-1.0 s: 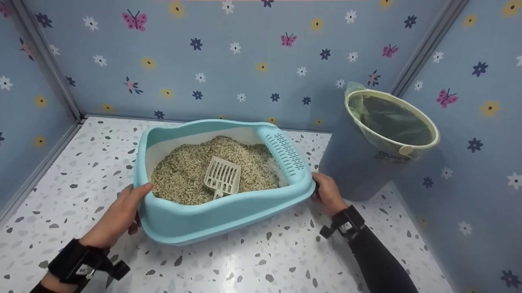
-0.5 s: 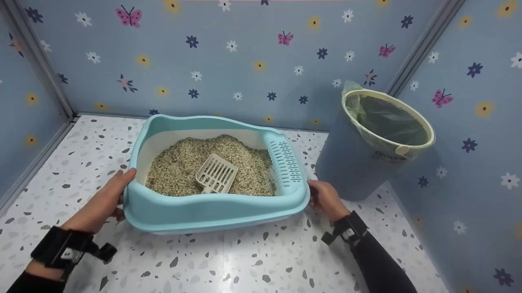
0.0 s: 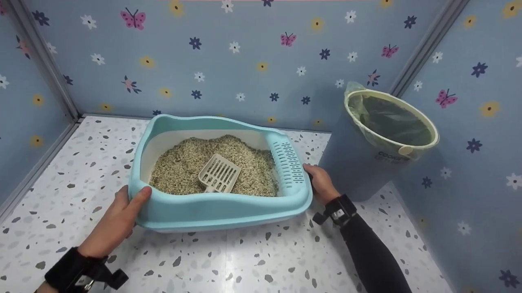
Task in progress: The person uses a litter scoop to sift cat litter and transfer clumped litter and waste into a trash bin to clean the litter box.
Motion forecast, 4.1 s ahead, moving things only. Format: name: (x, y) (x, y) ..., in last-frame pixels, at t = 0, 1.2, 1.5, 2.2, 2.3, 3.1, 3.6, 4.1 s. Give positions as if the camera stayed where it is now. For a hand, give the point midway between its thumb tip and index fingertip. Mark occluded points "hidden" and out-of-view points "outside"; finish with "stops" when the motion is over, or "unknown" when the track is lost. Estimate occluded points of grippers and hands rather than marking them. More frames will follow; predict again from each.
left hand: (137, 180) (142, 171) (141, 159) (166, 167) (163, 162) (177, 172) (166, 155) (170, 170)
right hand: (293, 163) (295, 161) (298, 171) (294, 163) (294, 168) (284, 162) (282, 182) (274, 164)

